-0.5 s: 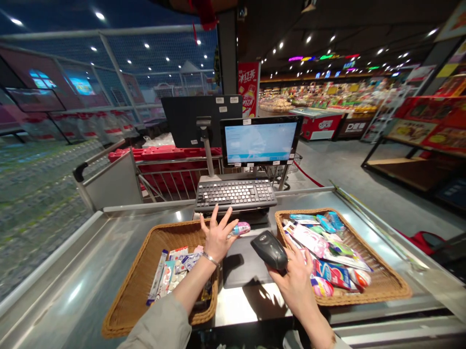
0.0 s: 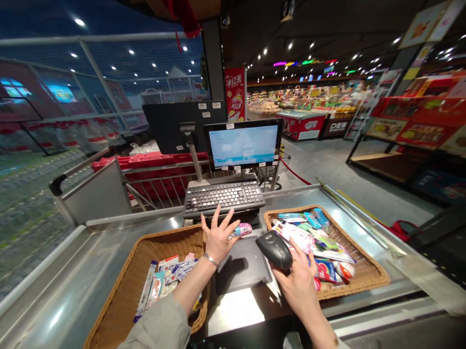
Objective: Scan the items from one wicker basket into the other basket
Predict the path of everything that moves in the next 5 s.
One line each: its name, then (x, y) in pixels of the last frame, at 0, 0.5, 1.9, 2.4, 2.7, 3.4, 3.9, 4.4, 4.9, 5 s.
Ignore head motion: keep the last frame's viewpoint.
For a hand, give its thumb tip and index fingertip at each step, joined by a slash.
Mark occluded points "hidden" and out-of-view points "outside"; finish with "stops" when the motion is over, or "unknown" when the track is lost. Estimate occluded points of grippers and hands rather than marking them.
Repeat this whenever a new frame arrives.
black handheld barcode scanner: (275, 249) (302, 249) (374, 260) (320, 241) (282, 239) (234, 250) (227, 257) stops
rounded pink candy container: (242, 230) (264, 229) (342, 261) stops
left hand: (240, 235)/(240, 222) (262, 232)/(265, 221) (314, 253)/(319, 230) (272, 245)/(270, 219) (240, 249)/(237, 224) (179, 276)/(172, 254) (165, 294)/(163, 270) (166, 328)/(167, 317) (164, 338)/(167, 328) (165, 330)/(168, 325)
right hand: (273, 264)/(275, 254) (299, 261)/(299, 254) (364, 266)/(370, 264) (313, 248)/(318, 245) (277, 249)/(282, 241) (229, 263)/(235, 257) (224, 269)/(228, 263) stops

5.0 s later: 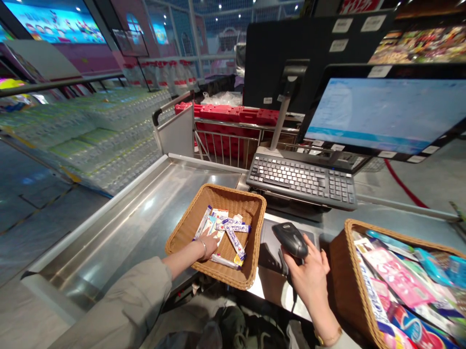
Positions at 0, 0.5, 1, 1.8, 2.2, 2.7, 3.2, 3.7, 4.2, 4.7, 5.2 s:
black handheld barcode scanner: (291, 240) (298, 243) (309, 247) (312, 249) (308, 246) (302, 241) (301, 243) (300, 243) (310, 247) (343, 254) (388, 273)
white candy stick pack with blue ends: hidden (233, 227) (234, 225) (229, 228) (232, 217) (247, 204) (264, 204) (267, 204) (276, 205) (298, 208) (325, 217)
left hand: (210, 259)/(213, 257) (220, 229)/(220, 224) (226, 231)/(229, 217) (225, 227)/(227, 226) (225, 219)/(226, 216) (237, 210)/(238, 206) (253, 209)/(253, 205) (258, 210)/(258, 206) (267, 211)/(266, 207) (291, 213)/(290, 208) (319, 220)/(319, 215)
right hand: (285, 251)/(288, 245) (292, 253)/(295, 249) (301, 258)/(308, 251) (307, 260)/(312, 253) (303, 258)/(306, 251) (301, 257)/(301, 253) (300, 257)/(300, 253) (301, 260)/(299, 255) (308, 263)/(308, 259) (339, 270)/(344, 260) (379, 283)/(384, 275)

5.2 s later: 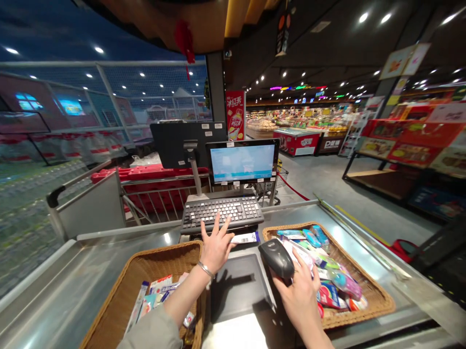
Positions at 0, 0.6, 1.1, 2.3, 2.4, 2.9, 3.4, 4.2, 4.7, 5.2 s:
black handheld barcode scanner: (277, 260) (310, 262) (347, 270) (317, 259) (309, 258) (266, 257) (232, 268) (208, 281) (206, 280) (210, 276)
white candy stick pack with blue ends: (244, 238) (269, 243) (288, 255) (290, 264) stops
left hand: (235, 243)/(234, 239) (261, 243)/(260, 238) (277, 248)/(279, 243) (261, 254)/(266, 236) (254, 255)/(259, 237) (221, 268)/(223, 245) (184, 285)/(184, 260) (146, 321)/(150, 289) (144, 341)/(154, 310) (147, 330)/(154, 312)
right hand: (275, 271)/(277, 263) (306, 273)/(309, 265) (340, 279)/(345, 272) (311, 268)/(319, 262) (303, 267)/(309, 260) (262, 267)/(266, 260) (229, 282)/(233, 277) (205, 296)/(209, 288) (202, 294)/(207, 289) (205, 291)/(211, 287)

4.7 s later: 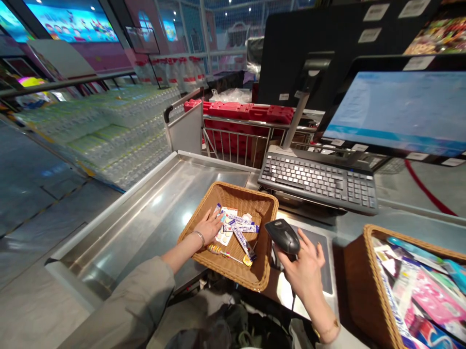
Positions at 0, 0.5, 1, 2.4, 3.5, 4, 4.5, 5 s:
black handheld barcode scanner: (283, 238) (288, 236) (294, 237) (296, 237) (305, 243) (308, 244) (307, 244) (314, 247)
flat teal and pink packet: hidden hidden (221, 222) (229, 216) (242, 234) (244, 236) (243, 229) (249, 220)
left hand: (217, 240)/(224, 225) (218, 234)/(223, 225) (220, 223)/(222, 216) (228, 206)/(233, 207) (231, 243)/(238, 226) (233, 237)/(236, 228) (232, 229)/(236, 222) (236, 220)/(239, 211)
right hand: (279, 248)/(281, 245) (282, 247)/(285, 245) (289, 246)/(292, 245) (291, 248)/(294, 244) (300, 255)/(303, 250) (303, 256)/(306, 250) (304, 258)/(307, 252) (312, 263)/(313, 259)

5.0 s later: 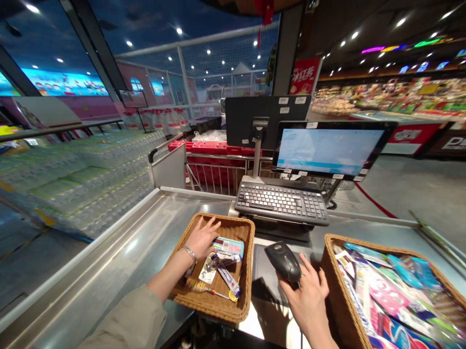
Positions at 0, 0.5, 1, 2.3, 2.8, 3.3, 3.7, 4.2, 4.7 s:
black handheld barcode scanner: (283, 262) (290, 264) (297, 271) (315, 275) (332, 280) (382, 297) (430, 321) outside outside
flat teal and pink packet: (229, 246) (245, 237) (265, 237) (288, 236) (300, 237) (330, 247) (347, 262) (373, 278) (372, 279)
left hand: (217, 249)/(220, 239) (234, 242)/(235, 231) (256, 244)/(256, 231) (280, 244)/(279, 231) (292, 243)/(291, 231) (321, 249)/(322, 237) (334, 254)/(343, 244) (357, 261)/(377, 261) (367, 260)/(379, 238)
right hand: (283, 278)/(284, 274) (290, 279)/(293, 276) (298, 287)/(301, 283) (319, 296)/(318, 285) (336, 297)/(336, 287) (375, 310)/(384, 301) (420, 333)/(430, 327) outside outside

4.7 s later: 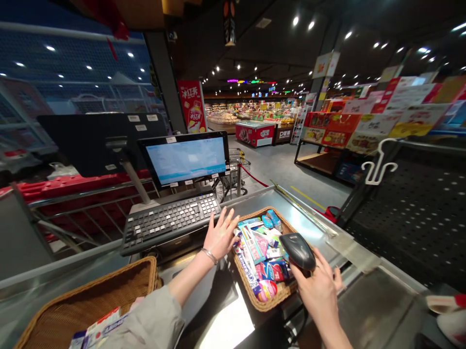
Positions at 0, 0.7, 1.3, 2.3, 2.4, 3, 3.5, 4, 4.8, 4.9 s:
black handheld barcode scanner: (298, 251) (241, 253) (193, 278) (178, 287) (179, 286) (185, 280) (185, 279) (183, 281) (186, 284) (187, 283)
small pink packet with white back: outside outside outside outside outside hidden hidden outside (114, 348) (115, 347)
left hand: (239, 238)/(240, 217) (194, 270)/(189, 241) (130, 326)/(120, 293) outside/(96, 333) outside/(96, 340) outside outside outside outside/(102, 332) outside/(110, 325)
right hand: (291, 262)/(296, 258) (237, 266)/(243, 257) (189, 295)/(196, 285) (172, 305)/(182, 294) (173, 304)/(183, 293) (177, 297)/(191, 288) (179, 296)/(191, 288) (176, 298)/(189, 292) (179, 301)/(192, 292) (179, 301)/(192, 291)

